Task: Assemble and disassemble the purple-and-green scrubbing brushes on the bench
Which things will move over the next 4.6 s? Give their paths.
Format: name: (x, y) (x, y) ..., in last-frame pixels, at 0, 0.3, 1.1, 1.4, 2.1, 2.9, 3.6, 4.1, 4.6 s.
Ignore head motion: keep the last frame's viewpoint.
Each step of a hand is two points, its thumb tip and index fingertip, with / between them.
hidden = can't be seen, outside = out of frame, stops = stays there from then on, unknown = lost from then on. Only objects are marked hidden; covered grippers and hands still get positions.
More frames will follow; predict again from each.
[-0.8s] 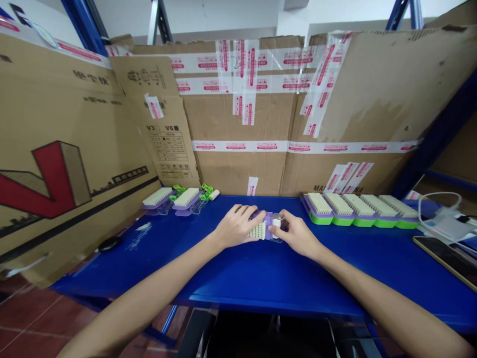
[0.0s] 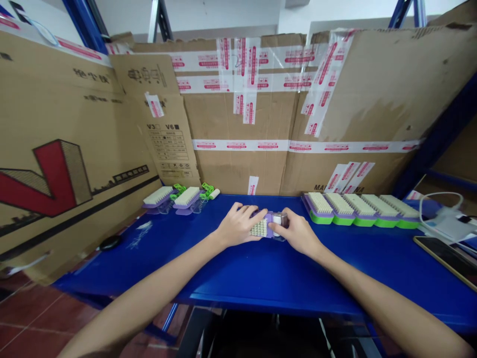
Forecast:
left hand: (262, 236)/(266, 212) (261, 241)/(267, 215) (262, 242)/(269, 215) (261, 239)/(265, 215) (262, 239)/(266, 214) (257, 238)/(263, 211) (259, 229)/(265, 207) stops
right hand: (269, 225)/(281, 225) (267, 231)/(278, 229) (268, 233)/(279, 229) (266, 228)/(277, 227) (268, 228)/(279, 226) (268, 231)/(277, 227) (272, 216)/(270, 219) (270, 218)/(269, 218) (269, 222)/(265, 221)

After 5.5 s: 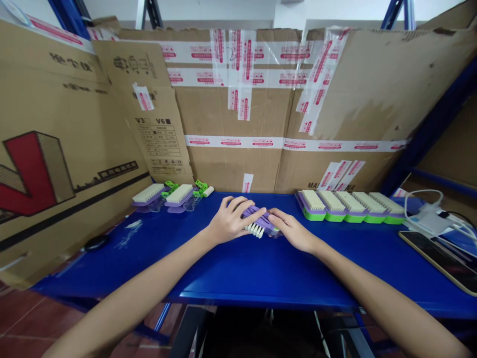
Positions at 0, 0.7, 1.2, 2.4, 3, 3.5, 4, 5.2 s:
purple-and-green scrubbing brush: (257, 220) (256, 218) (254, 219) (253, 221) (253, 218) (252, 213) (237, 193) (242, 202)
left hand: (254, 225)/(266, 212) (252, 226)/(264, 212) (250, 221)/(264, 212) (250, 223)/(262, 211) (248, 219)/(262, 210) (250, 218)/(252, 196) (243, 200)/(233, 185) (245, 202)/(239, 195)
right hand: (266, 216)/(262, 219) (265, 218)/(262, 221) (263, 222)/(261, 220) (264, 221)/(261, 220) (265, 223)/(262, 217) (269, 214)/(266, 214) (270, 222)/(272, 213) (267, 222)/(270, 222)

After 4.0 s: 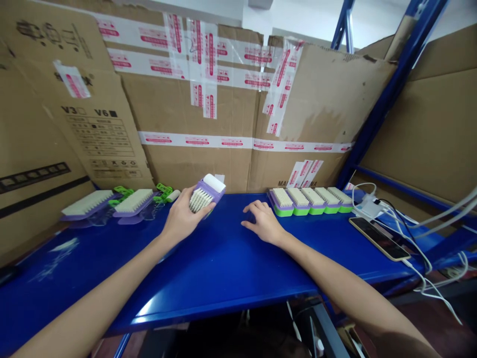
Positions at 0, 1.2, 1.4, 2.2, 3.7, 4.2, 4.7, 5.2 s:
purple-and-green scrubbing brush: (206, 196) (211, 205) (210, 205) (210, 204) (218, 209) (222, 216) (227, 221) (228, 226)
left hand: (212, 203)/(201, 187) (215, 204)/(208, 198) (213, 203)/(208, 198) (209, 201)/(207, 195) (221, 221)/(217, 195) (226, 230)/(224, 207) (231, 233)/(229, 216) (235, 244)/(229, 224)
right hand: (242, 222)/(244, 214) (239, 223)/(243, 223) (238, 227)/(243, 222) (240, 225)/(247, 216) (234, 231)/(229, 216) (235, 218)/(240, 226) (237, 220)/(235, 213) (238, 224)/(236, 216)

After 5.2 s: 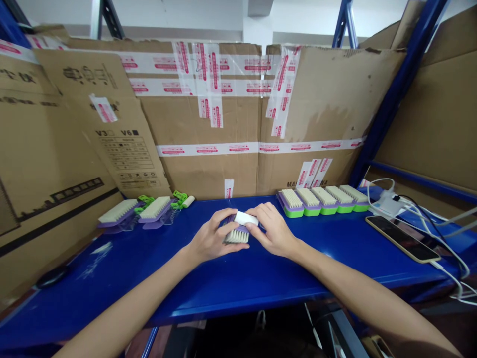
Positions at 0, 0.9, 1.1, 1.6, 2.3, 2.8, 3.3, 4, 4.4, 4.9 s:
left hand: (246, 245)/(239, 226) (244, 247)/(239, 211) (245, 247)/(240, 211) (247, 247)/(245, 236) (246, 245)/(243, 236) (245, 244)/(242, 232) (245, 242)/(240, 233) (244, 242)/(241, 235) stops
right hand: (247, 226)/(245, 218) (250, 223)/(245, 220) (245, 229)/(244, 220) (243, 236)/(240, 224) (249, 224)/(240, 219) (248, 227)/(241, 214) (246, 227)/(241, 216) (244, 230)/(240, 223) stops

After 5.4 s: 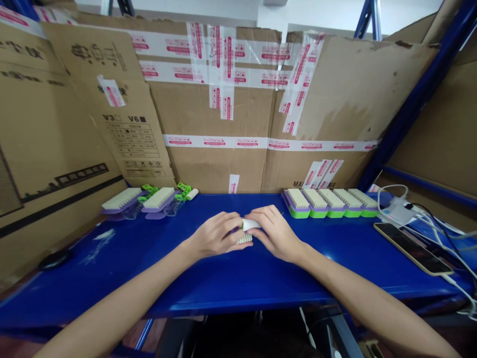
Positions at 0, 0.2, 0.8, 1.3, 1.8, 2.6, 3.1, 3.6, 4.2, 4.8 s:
right hand: (250, 231)/(244, 221) (249, 232)/(244, 219) (248, 233)/(244, 218) (248, 233)/(244, 216) (251, 229)/(246, 220) (250, 228)/(247, 216) (249, 231)/(247, 221) (248, 234)/(246, 223) (247, 236)/(244, 224) (245, 239)/(241, 223)

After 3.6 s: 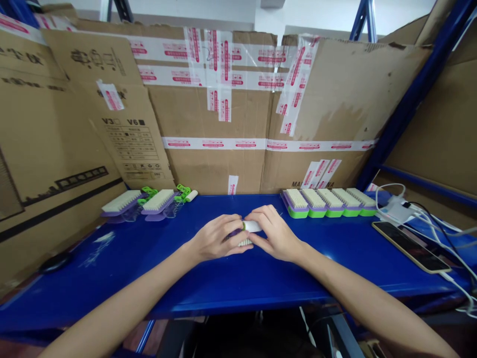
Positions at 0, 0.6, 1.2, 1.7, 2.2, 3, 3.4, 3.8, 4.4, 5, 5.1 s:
left hand: (248, 245)/(246, 236) (248, 244)/(244, 241) (246, 244)/(243, 242) (248, 244)/(244, 241) (249, 244)/(243, 242) (251, 245)/(244, 244) (249, 247)/(242, 247) (248, 247)/(243, 246) (249, 249)/(238, 251) stops
right hand: (247, 234)/(244, 223) (246, 237)/(242, 224) (244, 239)/(239, 224) (245, 239)/(239, 224) (246, 238)/(238, 225) (248, 242)/(238, 229) (247, 244)/(236, 231) (244, 244)/(236, 230) (244, 247)/(238, 233) stops

